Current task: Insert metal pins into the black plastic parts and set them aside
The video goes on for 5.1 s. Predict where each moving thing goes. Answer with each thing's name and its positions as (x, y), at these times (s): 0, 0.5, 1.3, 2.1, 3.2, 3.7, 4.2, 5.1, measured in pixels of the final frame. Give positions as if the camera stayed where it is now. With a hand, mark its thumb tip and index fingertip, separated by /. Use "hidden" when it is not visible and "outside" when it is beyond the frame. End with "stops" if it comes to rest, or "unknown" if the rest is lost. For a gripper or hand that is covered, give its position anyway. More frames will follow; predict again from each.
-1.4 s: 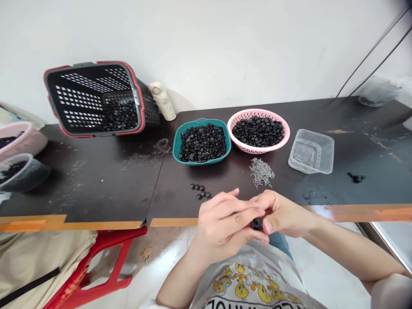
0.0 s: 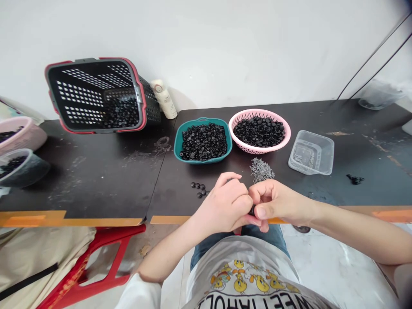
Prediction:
black plastic cap assembly: (253, 210) (261, 205) (270, 198) (272, 208) (269, 210) (262, 206) (254, 206) (221, 193)
left hand: (263, 227)/(247, 209) (270, 214)/(267, 197) (275, 208)/(274, 189) (285, 227)/(276, 201) (281, 227)/(271, 198) (272, 216)/(266, 194) (263, 216)/(262, 197) (194, 152)/(194, 146)
right hand: (256, 217)/(258, 214) (267, 201)/(257, 211) (275, 198)/(267, 204) (281, 210)/(269, 215) (276, 212)/(260, 218) (265, 203)/(260, 213) (256, 204)/(255, 214) (220, 191)/(215, 188)

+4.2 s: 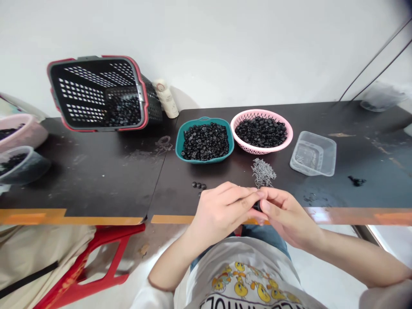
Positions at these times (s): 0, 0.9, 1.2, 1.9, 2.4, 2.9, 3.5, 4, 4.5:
black plastic cap assembly: (257, 205) (222, 192) (217, 190) stops
small black plastic insert: hidden hidden hidden hidden (217, 149) (230, 156) (250, 181) (254, 192) (255, 194)
metal pin: hidden hidden hidden hidden hidden (257, 162) (254, 179) hidden hidden
left hand: (267, 215)/(266, 197) (196, 151)/(196, 145) (212, 149)/(213, 145) (219, 147)/(219, 144) (215, 152)/(219, 149) (232, 161)/(235, 152) (254, 188)/(247, 176) (263, 200)/(250, 192) (255, 194)/(250, 193)
right hand: (259, 203)/(258, 213) (221, 191)/(216, 187) (217, 192)/(211, 183) (252, 166)/(252, 167) (255, 165)/(251, 164) (259, 162)/(256, 161) (257, 181)/(253, 182) (257, 190)/(256, 193) (260, 190)/(253, 191)

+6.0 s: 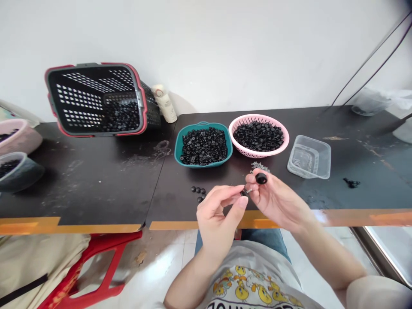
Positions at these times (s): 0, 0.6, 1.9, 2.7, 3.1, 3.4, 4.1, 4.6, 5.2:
small black plastic insert: (244, 192) (246, 185) (253, 195) (253, 194) (253, 197) (255, 200) (261, 214) (257, 224) hidden
round black plastic cap: (261, 179) (250, 184) (256, 194) (255, 192) (255, 196) (257, 200) (262, 214) (257, 224) hidden
left hand: (244, 199)/(244, 189) (245, 193)/(247, 183) (256, 198)/(249, 198) (256, 199)/(251, 199) (255, 204)/(252, 203) (258, 207)/(257, 208) (264, 222)/(270, 196) (261, 227)/(274, 213) (246, 212)/(239, 229)
right hand: (264, 175)/(250, 173) (254, 186)/(249, 176) (261, 192)/(256, 192) (261, 189)/(256, 194) (261, 191)/(255, 197) (262, 197)/(257, 198) (274, 232)/(261, 208) (256, 245)/(259, 222) (245, 218)/(238, 211)

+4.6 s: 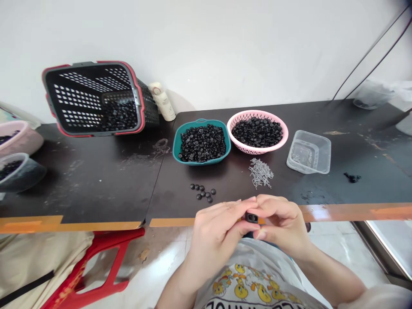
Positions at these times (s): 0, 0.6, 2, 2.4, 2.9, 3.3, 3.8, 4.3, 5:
round black plastic cap: (252, 218) hidden (214, 188) stops
small black plastic insert: hidden hidden (244, 193) (242, 194) (239, 192) (240, 197) (239, 196) (234, 194) (232, 197)
metal pin: hidden hidden hidden hidden (244, 190) (244, 194) (243, 196) (237, 193) (237, 196)
left hand: (256, 221)/(269, 206) (243, 207)/(237, 224) (247, 196)/(244, 193) (244, 196)/(243, 194) (243, 197)/(237, 190) (243, 201)/(239, 195) (242, 198)/(239, 195) (232, 193)/(234, 195) (236, 199)/(231, 194)
right hand: (251, 239)/(253, 216) (243, 213)/(235, 206) (252, 169)/(252, 170) (252, 171)/(250, 171) (248, 187)/(248, 189) (251, 195)/(252, 199) (246, 199)/(244, 197) (261, 135)/(260, 134) (253, 154)/(248, 150)

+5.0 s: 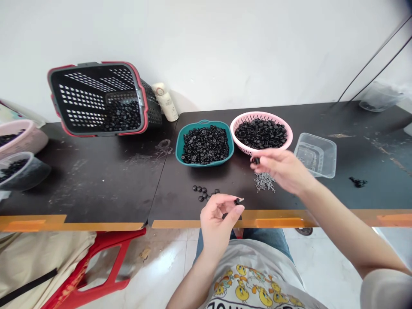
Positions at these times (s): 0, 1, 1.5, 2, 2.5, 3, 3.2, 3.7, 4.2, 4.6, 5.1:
small black plastic insert: (237, 202) (248, 192) (254, 195) (287, 164) (265, 155) (250, 144) (248, 146) (248, 153) (261, 140) (258, 138) hidden
round black plastic cap: (256, 160) (252, 190) (256, 194) (291, 163) (266, 153) (250, 141) (248, 144) (249, 152) (263, 138) (259, 136) (263, 132)
left hand: (241, 204)/(236, 198) (250, 197)/(248, 192) (257, 201)/(254, 198) (313, 182)/(285, 152) (282, 170)/(292, 139) (258, 152)/(267, 139) (260, 153)/(267, 140) (263, 168)/(258, 160) (271, 152)/(247, 165) (246, 135)/(244, 166) (261, 136)/(257, 150)
right hand: (258, 158)/(253, 154) (254, 187)/(252, 184) (259, 193)/(255, 188) (300, 162)/(291, 153) (270, 153)/(261, 146) (253, 172)/(254, 132) (246, 174)/(252, 136) (243, 184)/(250, 143) (266, 149)/(273, 121) (257, 151)/(264, 121) (257, 149)/(267, 122)

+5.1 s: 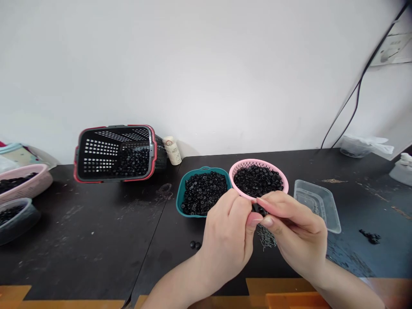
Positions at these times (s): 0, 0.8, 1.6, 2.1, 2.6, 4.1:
round black plastic cap: (259, 209) (258, 215) (229, 246) (225, 252) stops
small black plastic insert: hidden hidden hidden hidden (225, 188) (244, 203)
left hand: (258, 216)/(257, 223) (266, 226)/(252, 232) (214, 197)/(211, 195) (216, 198)/(214, 194) (225, 193)/(224, 188) (248, 212)/(243, 198)
right hand: (257, 219)/(261, 205) (261, 222)/(259, 208) (229, 249)/(222, 249) (237, 243)/(233, 238) (263, 225)/(262, 229) (274, 211)/(273, 203)

